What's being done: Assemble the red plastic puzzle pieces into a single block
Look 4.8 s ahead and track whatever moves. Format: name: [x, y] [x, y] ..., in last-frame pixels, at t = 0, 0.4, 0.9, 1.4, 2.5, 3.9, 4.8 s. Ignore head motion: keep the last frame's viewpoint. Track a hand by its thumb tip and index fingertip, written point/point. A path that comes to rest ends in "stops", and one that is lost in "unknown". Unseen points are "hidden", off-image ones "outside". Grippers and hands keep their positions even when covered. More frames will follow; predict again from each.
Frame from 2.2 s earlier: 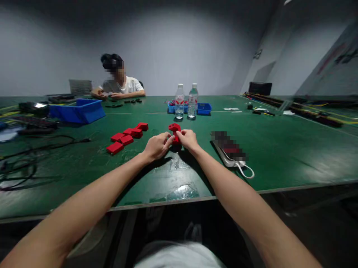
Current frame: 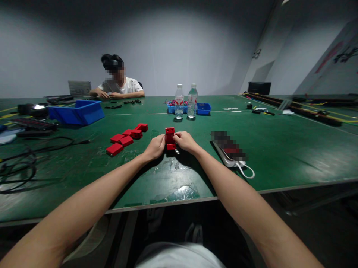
red puzzle block assembly: [170, 138] [170, 139] [170, 138] [169, 139] [171, 139] [170, 138] [164, 133]
right hand: [173, 137]/[171, 142] [172, 136]/[171, 142] [172, 136]/[171, 142] [172, 136]/[171, 142] [174, 137]/[172, 143] [171, 136]/[171, 141] [163, 139]/[165, 130]

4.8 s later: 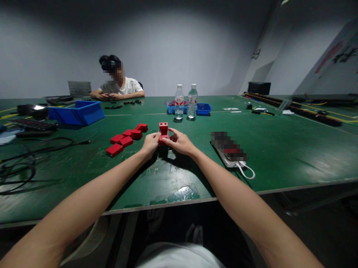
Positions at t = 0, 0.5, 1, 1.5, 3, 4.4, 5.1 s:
red plastic puzzle piece: [126, 141] [126, 141] [126, 141] [126, 141] hidden [172, 144] [179, 130]
right hand: [163, 140]/[165, 130] [166, 136]/[165, 128] [178, 125]/[172, 132] [171, 128]/[168, 131] [165, 136]/[167, 136] [169, 134]/[167, 143] [177, 129]/[176, 129]

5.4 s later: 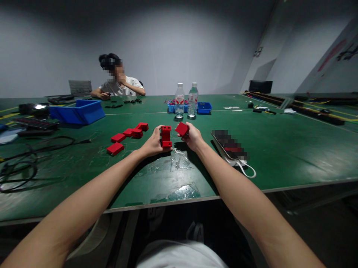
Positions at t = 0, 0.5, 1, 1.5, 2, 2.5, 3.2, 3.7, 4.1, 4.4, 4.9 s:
red plastic puzzle piece: [182, 130] [182, 131] [181, 127] [182, 128] [180, 129] [181, 130] [183, 128] [177, 132] [175, 132] [173, 135] [176, 137]
right hand: [185, 123]/[180, 125] [184, 122]/[180, 126] [181, 119]/[177, 126] [183, 118]/[179, 127] [184, 119]/[178, 129] [178, 122]/[180, 125] [185, 119]/[181, 127] [174, 131]/[174, 129] [173, 132]/[172, 129] [172, 139]/[170, 135] [173, 132]/[173, 137]

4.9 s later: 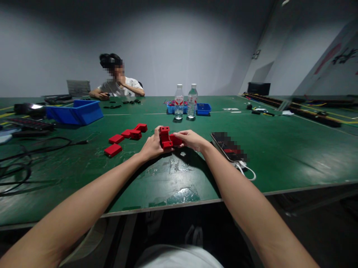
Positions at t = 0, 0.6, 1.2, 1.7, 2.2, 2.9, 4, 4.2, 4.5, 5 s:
right hand: [173, 134]/[172, 139] [173, 127]/[173, 136] [172, 129]/[169, 139] [171, 130]/[171, 140] [167, 135]/[170, 140] [168, 134]/[167, 139] [170, 135]/[167, 143] [170, 134]/[167, 143] [169, 135]/[166, 144] [170, 138]/[168, 141]

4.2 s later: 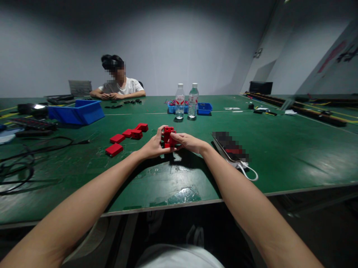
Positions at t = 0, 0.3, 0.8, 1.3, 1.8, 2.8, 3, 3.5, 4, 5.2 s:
red plastic puzzle piece: [117, 138] [117, 138] [117, 138] [117, 138] [117, 138] hidden hidden [136, 124] [159, 138] [175, 138]
left hand: [175, 150]/[170, 127] [175, 151]/[171, 127] [175, 151]/[170, 127] [175, 152]/[172, 127] [171, 143]/[170, 125] [129, 140]/[125, 135] [124, 133]/[117, 131] [136, 116]/[135, 116] [162, 132]/[159, 130] [173, 151]/[171, 132]
right hand: [171, 134]/[167, 142] [170, 134]/[167, 143] [171, 137]/[169, 140] [171, 139]/[172, 130] [169, 138]/[170, 129] [169, 135]/[169, 131] [169, 135]/[169, 130] [169, 139]/[167, 129] [167, 143]/[167, 134] [168, 142]/[166, 135]

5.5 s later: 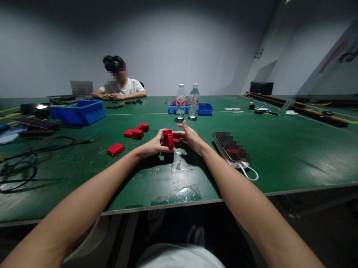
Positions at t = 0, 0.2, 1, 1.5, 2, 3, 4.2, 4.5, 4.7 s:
red plastic puzzle piece: [176, 139] [177, 136] [182, 130] [181, 130] [180, 130] [180, 131] [183, 129] stops
right hand: [181, 121]/[175, 126] [190, 116]/[180, 124] [180, 125]/[181, 123] [179, 128]/[181, 123] [179, 127]/[182, 123] [181, 123]/[181, 127] [186, 123]/[184, 127] [185, 125]/[184, 124] [186, 125]/[184, 120]

